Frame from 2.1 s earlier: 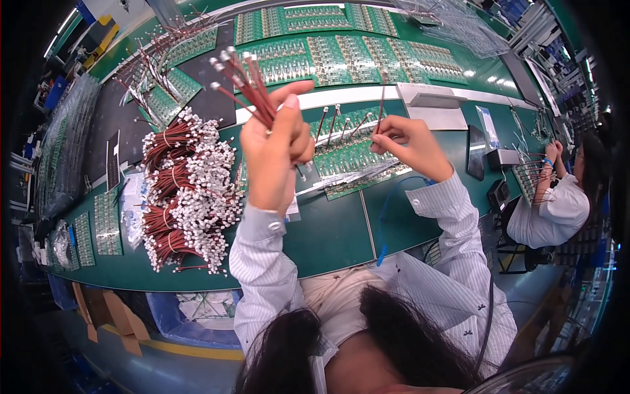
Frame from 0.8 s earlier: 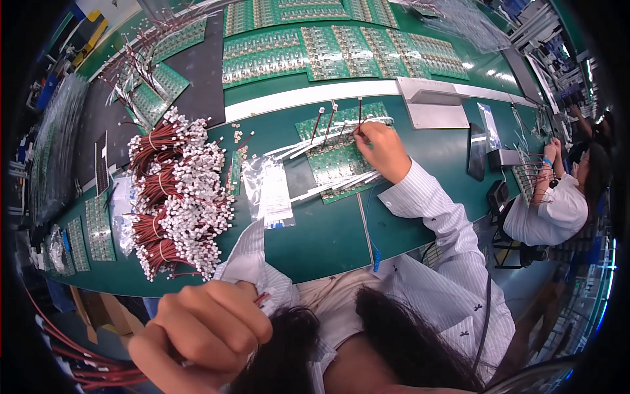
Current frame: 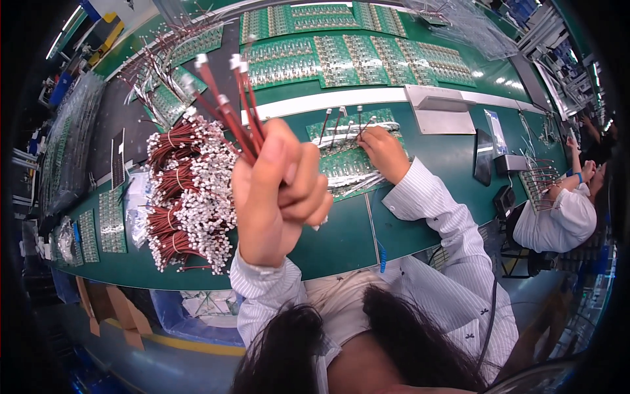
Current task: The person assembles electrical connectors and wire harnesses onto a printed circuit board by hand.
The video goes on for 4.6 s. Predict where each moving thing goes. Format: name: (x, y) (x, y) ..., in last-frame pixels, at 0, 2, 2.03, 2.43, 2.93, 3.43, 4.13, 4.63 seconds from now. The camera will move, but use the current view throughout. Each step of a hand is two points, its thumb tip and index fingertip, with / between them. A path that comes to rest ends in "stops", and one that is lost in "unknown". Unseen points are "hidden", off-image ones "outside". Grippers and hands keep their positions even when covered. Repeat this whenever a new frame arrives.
small bundle of red-black connector wires: (248, 143) (279, 139) (275, 139) (266, 137) (243, 132) (279, 133) (266, 126) (262, 126)
red-black wire with white connector: hidden (350, 143) (350, 143) (349, 140) (357, 120) (397, 104) (381, 110) (383, 113)
left hand: (263, 132)/(283, 172) (333, 134)/(338, 126) (330, 133)/(336, 124) (320, 130)/(323, 125) (283, 118)/(302, 114) (322, 120)/(325, 121) (300, 107)/(314, 107) (293, 102)/(308, 104)
right hand: (361, 145)/(362, 140) (366, 164)/(359, 156) (367, 164)/(360, 155) (373, 160)/(364, 150) (421, 121)/(409, 118) (377, 113)/(367, 101) (370, 134)/(369, 130) (367, 134)/(367, 136)

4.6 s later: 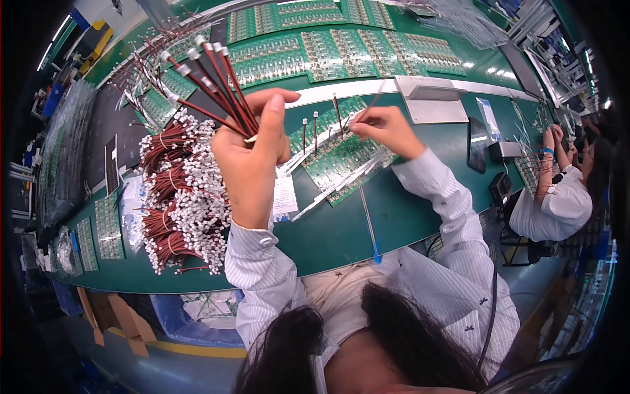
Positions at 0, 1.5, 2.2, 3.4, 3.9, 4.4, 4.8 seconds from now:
small bundle of red-black connector wires: (246, 122) (257, 136) (235, 136) (231, 129) (236, 131) (285, 99) (338, 123)
red-black wire with white connector: (370, 104) hidden (353, 106) (356, 127) (354, 117) stops
left hand: (275, 97)/(291, 97) (300, 118)/(303, 109) (263, 106)/(281, 108) (261, 102)/(278, 108) (267, 104)/(285, 110) (291, 91)/(331, 97) (353, 129)/(355, 159)
right hand: (355, 127)/(355, 128) (366, 158)/(364, 151) (353, 130)/(354, 126) (351, 137)/(352, 132) (357, 136)/(359, 134) (353, 129)/(357, 127) (370, 100)/(362, 102)

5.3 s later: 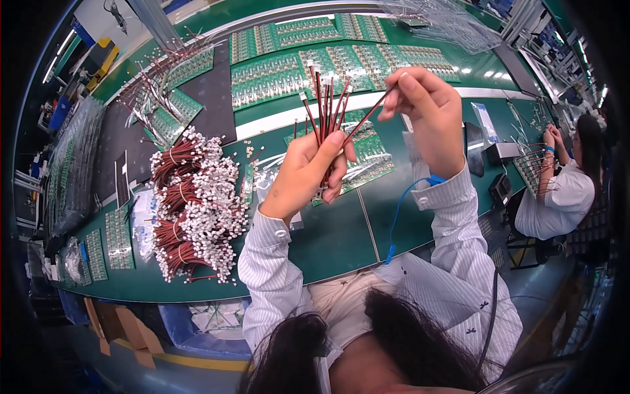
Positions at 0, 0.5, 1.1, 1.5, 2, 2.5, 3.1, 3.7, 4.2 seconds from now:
small bundle of red-black connector wires: (326, 128) (267, 120) (282, 124) (285, 132) (250, 123) (256, 123) (228, 121) (229, 121) (239, 120)
red-black wire with white connector: (368, 115) (344, 124) (334, 166) (345, 154) (329, 149) (318, 165) (372, 113) (365, 114) (358, 120)
left hand: (337, 132)/(348, 158) (279, 112)/(308, 121) (296, 122)/(316, 143) (303, 133)/(304, 140) (270, 115)/(295, 124) (271, 113)/(292, 134) (245, 113)/(273, 111) (246, 114)/(275, 113) (255, 114)/(282, 118)
right hand: (408, 79)/(387, 81) (418, 104)/(404, 103) (390, 188)/(386, 186) (396, 157)/(390, 155) (383, 158)/(379, 156) (360, 184)/(356, 179) (363, 135)/(364, 131) (358, 137)/(360, 134) (357, 141)/(359, 139)

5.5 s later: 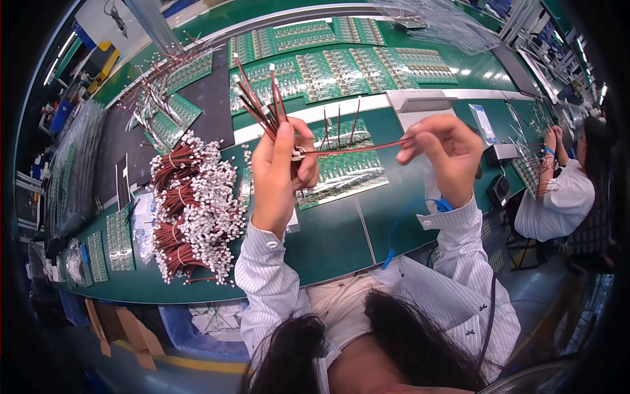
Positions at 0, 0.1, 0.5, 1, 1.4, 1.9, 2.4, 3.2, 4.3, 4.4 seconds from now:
small bundle of red-black connector wires: (274, 126) (265, 126) (256, 128) (268, 141) (246, 130) (245, 129) (244, 129) (290, 134) (298, 136) (304, 137)
red-black wire with white connector: (358, 150) (345, 156) (321, 166) (315, 179) (370, 129) (372, 119) (366, 121) (358, 122) stops
left hand: (284, 123)/(308, 134) (274, 123)/(299, 133) (260, 123)/(288, 142) (287, 124)/(287, 144) (258, 117)/(276, 136) unknown
right hand: (422, 135)/(415, 127) (407, 139)/(401, 131) (368, 182)/(367, 174) (348, 213)/(353, 208) (363, 151)/(367, 147) (363, 142)/(365, 140) (363, 145)/(366, 142) (362, 146)/(364, 144) stops

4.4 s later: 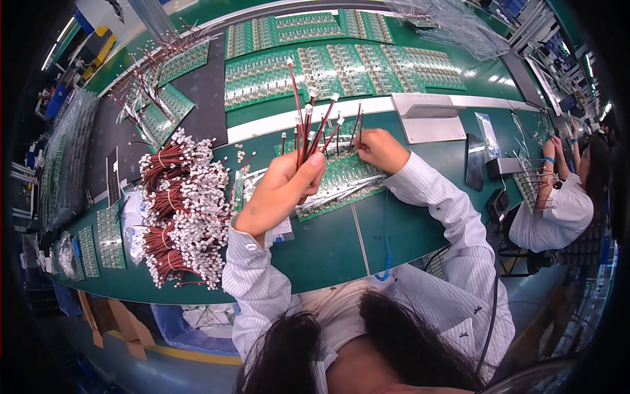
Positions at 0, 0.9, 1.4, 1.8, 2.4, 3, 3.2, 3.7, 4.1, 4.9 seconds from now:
small bundle of red-black connector wires: (304, 148) (318, 150) (263, 149) (267, 159) (259, 160) (261, 152) (258, 152) (248, 158) (247, 155) (265, 152)
green circuit board panel with white wires: (335, 175) (337, 188) stops
red-black wire with white connector: (360, 128) (371, 139) stops
red-black wire with white connector: hidden (411, 129) (378, 141) (367, 167) (339, 184) (341, 172) (340, 170) (335, 191) (329, 177) (332, 179)
left hand: (321, 155)/(312, 184) (337, 160)/(342, 177) (288, 132)/(315, 135) (309, 147)/(317, 145) (301, 145)/(306, 148) (302, 145)/(298, 151) (299, 145)/(297, 148) (289, 152)/(296, 157) (287, 145)/(293, 149) (306, 152)/(310, 146)
right hand: (361, 151)/(362, 149) (461, 109)/(437, 113) (450, 132)/(419, 128) (430, 136)/(397, 134) (382, 180)/(378, 178) (385, 177)/(381, 170) (386, 178)/(383, 172) (395, 187)/(384, 193) (375, 180)/(373, 175) (368, 191)/(371, 187)

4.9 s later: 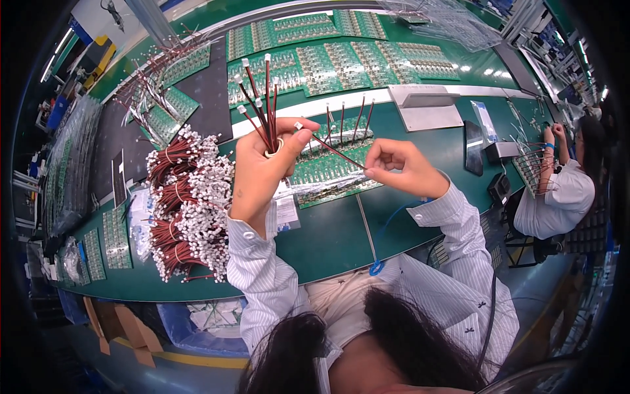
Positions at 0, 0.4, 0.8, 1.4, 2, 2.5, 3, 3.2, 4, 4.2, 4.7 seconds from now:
small bundle of red-black connector wires: (270, 136) (264, 134) (257, 138) (254, 137) (244, 134) (240, 115) (276, 113) (273, 111) (232, 123) (229, 123) (254, 112)
green circuit board panel with white wires: (339, 164) (339, 164) (339, 164) (339, 164) (337, 166) (356, 141) (350, 143) stops
red-black wire with white connector: (333, 150) (378, 129) (391, 117) (378, 123) (379, 119) (401, 107) (392, 106) stops
red-black wire with white connector: hidden hidden hidden hidden hidden hidden hidden (324, 185) (323, 180) (319, 172) (324, 149)
left hand: (308, 133)/(312, 130) (297, 125)/(304, 118) (286, 123)/(298, 120) (282, 121)/(294, 119) (271, 117)/(283, 108) (249, 113)/(272, 108) (280, 113)/(302, 134) (279, 113)/(300, 132) (233, 115)/(247, 130) (228, 116)/(247, 130) (251, 108)/(276, 115)
right hand: (369, 174)/(372, 170) (375, 161)/(376, 157) (378, 137)/(379, 134) (374, 142)/(376, 140) (374, 137)/(376, 136) (392, 125)/(396, 125) (384, 128)/(386, 123) (336, 181)/(335, 176) (370, 205)/(369, 213) (361, 196)/(358, 206) (364, 183)/(356, 193)

